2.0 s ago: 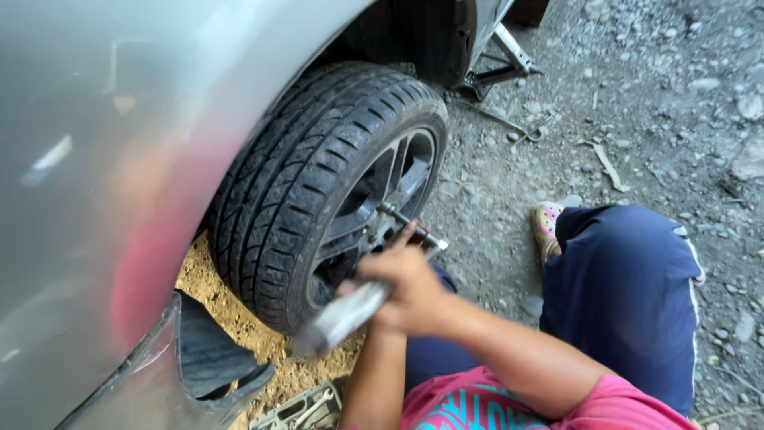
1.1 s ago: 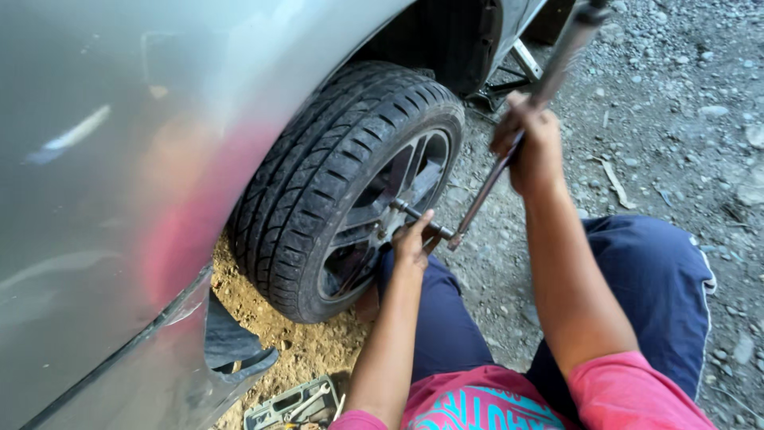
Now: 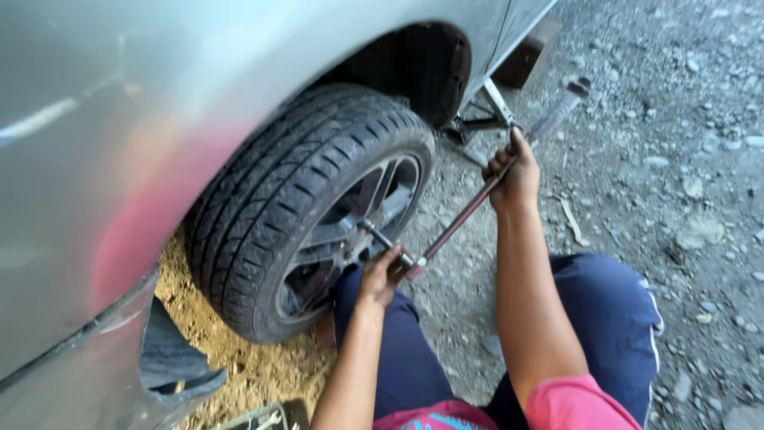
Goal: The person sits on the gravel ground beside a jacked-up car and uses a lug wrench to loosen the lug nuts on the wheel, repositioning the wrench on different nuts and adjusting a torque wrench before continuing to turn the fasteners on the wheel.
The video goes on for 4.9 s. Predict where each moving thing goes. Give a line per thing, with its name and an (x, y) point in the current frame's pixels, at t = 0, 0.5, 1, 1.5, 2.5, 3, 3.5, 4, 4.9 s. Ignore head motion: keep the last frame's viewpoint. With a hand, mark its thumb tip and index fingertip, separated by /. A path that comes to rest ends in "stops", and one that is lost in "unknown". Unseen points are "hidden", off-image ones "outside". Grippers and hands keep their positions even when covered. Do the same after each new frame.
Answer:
long metal torque wrench with socket extension: (492, 183) (357, 330) (480, 183) (424, 249) (477, 179) (348, 315) (351, 260) (419, 218) (408, 252)
left hand: (396, 247)/(401, 250) (395, 247)/(400, 248) (389, 247)/(392, 246) (384, 256)/(393, 249) (389, 239)/(388, 244) (387, 241)/(389, 244) (384, 239)/(385, 243) (386, 234)/(389, 239) (365, 220)/(370, 221)
right hand: (519, 122)/(515, 146) (301, 398)/(301, 381) (493, 122)/(495, 150) (393, 255)/(393, 246) (490, 120)/(489, 145) (307, 350)/(309, 330) (295, 276)/(308, 264) (352, 203)/(369, 216) (358, 253)/(379, 257)

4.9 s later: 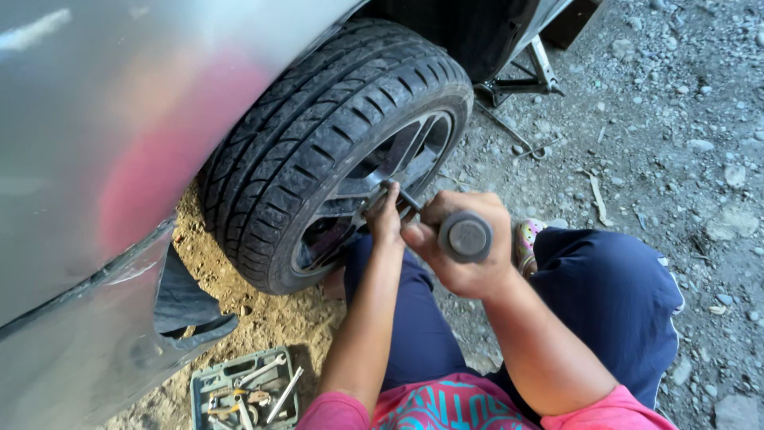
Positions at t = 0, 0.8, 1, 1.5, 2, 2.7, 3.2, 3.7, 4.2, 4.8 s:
long metal torque wrench with socket extension: (444, 227) (399, 286) (475, 224) (447, 251) (436, 208) (499, 182) (402, 288) (485, 176) (425, 266) (484, 184)
left hand: (394, 185)/(398, 186) (406, 231)/(407, 232) (380, 221)/(384, 222) (371, 218)/(376, 218) (398, 243)/(406, 245) (395, 239)/(400, 238) stops
right hand: (406, 229)/(429, 236) (364, 283)/(383, 277) (456, 191)/(472, 206) (407, 238)/(419, 242) (393, 183)/(404, 194) (559, 98)/(544, 126) (375, 293)/(388, 276) (529, 95)/(526, 121) (376, 278)/(391, 275) (532, 101)/(529, 126)

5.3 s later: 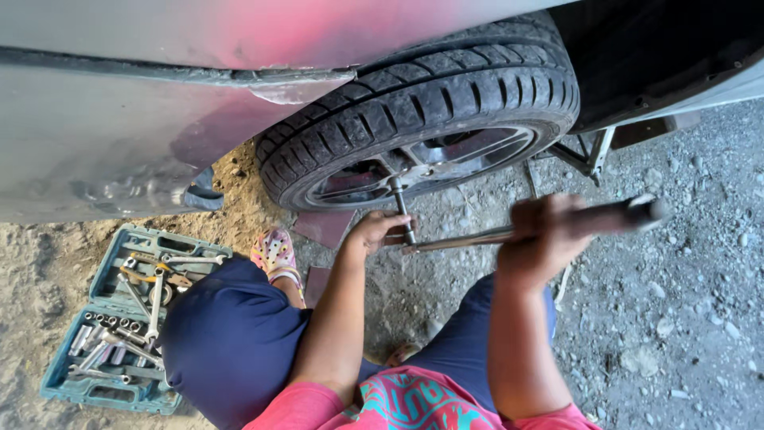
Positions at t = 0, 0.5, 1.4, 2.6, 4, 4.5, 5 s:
long metal torque wrench with socket extension: (507, 234) (368, 296) (441, 269) (455, 250) (445, 241) (506, 220) (469, 260)
right hand: (551, 204)/(545, 225) (337, 307)/(354, 301) (426, 281)/(436, 276) (452, 241)/(455, 256) (439, 227)/(452, 242) (589, 167)/(578, 188) (464, 249)/(474, 250)

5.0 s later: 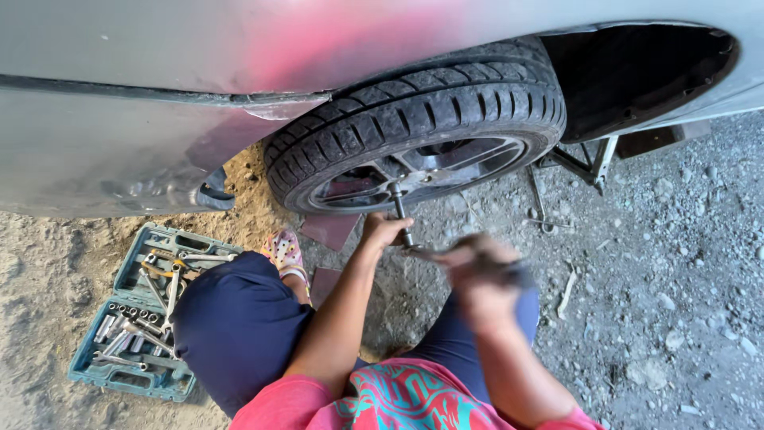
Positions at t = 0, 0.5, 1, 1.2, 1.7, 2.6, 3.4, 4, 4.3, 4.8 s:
long metal torque wrench with socket extension: (460, 262) (470, 246) (513, 232) (493, 255) (452, 244) (436, 269) (521, 222) (378, 256) (376, 260) (500, 238)
right hand: (449, 249)/(458, 251) (488, 230)/(499, 262) (607, 194)/(590, 217) (533, 253)/(531, 275) (454, 217)/(463, 233) (420, 257)/(429, 259) (615, 186)/(594, 209) (351, 278)/(353, 263) (341, 270)/(350, 262) (551, 205)/(554, 226)

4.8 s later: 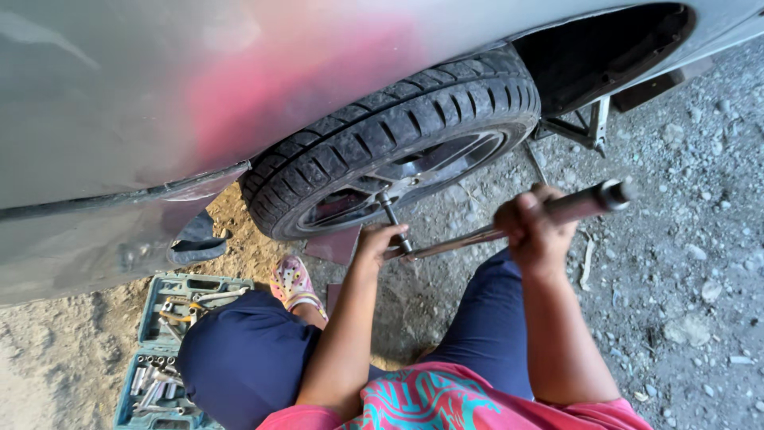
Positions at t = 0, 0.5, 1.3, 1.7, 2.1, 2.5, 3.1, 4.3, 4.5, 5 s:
long metal torque wrench with socket extension: (492, 233) (519, 223) (513, 218) (515, 216) (514, 217) (509, 221) (509, 220) (497, 221) (490, 225) (490, 227)
left hand: (407, 225)/(404, 226) (408, 223)/(402, 227) (413, 219)/(413, 240) (415, 219)/(416, 241) (415, 212)/(412, 232) (406, 200)/(400, 217) (406, 196)/(400, 213) (401, 232)/(401, 237) (384, 248)/(401, 247) (371, 258)/(399, 253)
right hand: (529, 199)/(537, 218) (632, 141)/(644, 155) (594, 153)/(618, 175) (587, 158)/(617, 175) (567, 174)/(612, 175) (603, 192)/(623, 189) (604, 193)/(614, 189) (583, 195)/(607, 183) (579, 196)/(600, 184) (578, 203)/(600, 180)

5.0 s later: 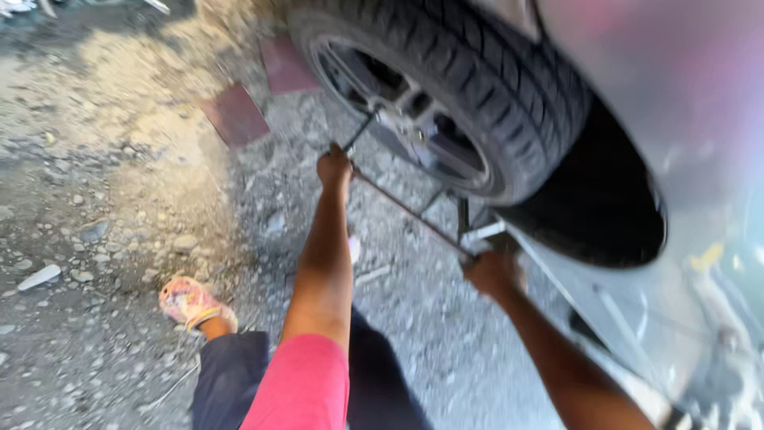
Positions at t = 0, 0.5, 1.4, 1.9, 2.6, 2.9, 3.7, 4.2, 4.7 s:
long metal torque wrench with socket extension: (412, 214) (406, 213) (406, 217) (400, 214) (396, 210) (389, 207) (397, 214) (410, 225) (404, 251)
left hand: (332, 123)/(347, 147) (323, 127)/(336, 153) (321, 139)/(327, 151) (322, 141)/(332, 154) (321, 138)/(325, 150) (322, 138)/(325, 151) (326, 138)/(326, 149) (380, 119)/(365, 106) (377, 137)/(369, 131)
right hand: (457, 263)/(476, 267) (455, 262)/(472, 265) (440, 256)/(458, 264) (434, 251)/(451, 255) (431, 247)/(446, 252) (419, 238)/(433, 243) (429, 254)/(444, 259) (447, 276)/(462, 280) (450, 316)/(461, 320)

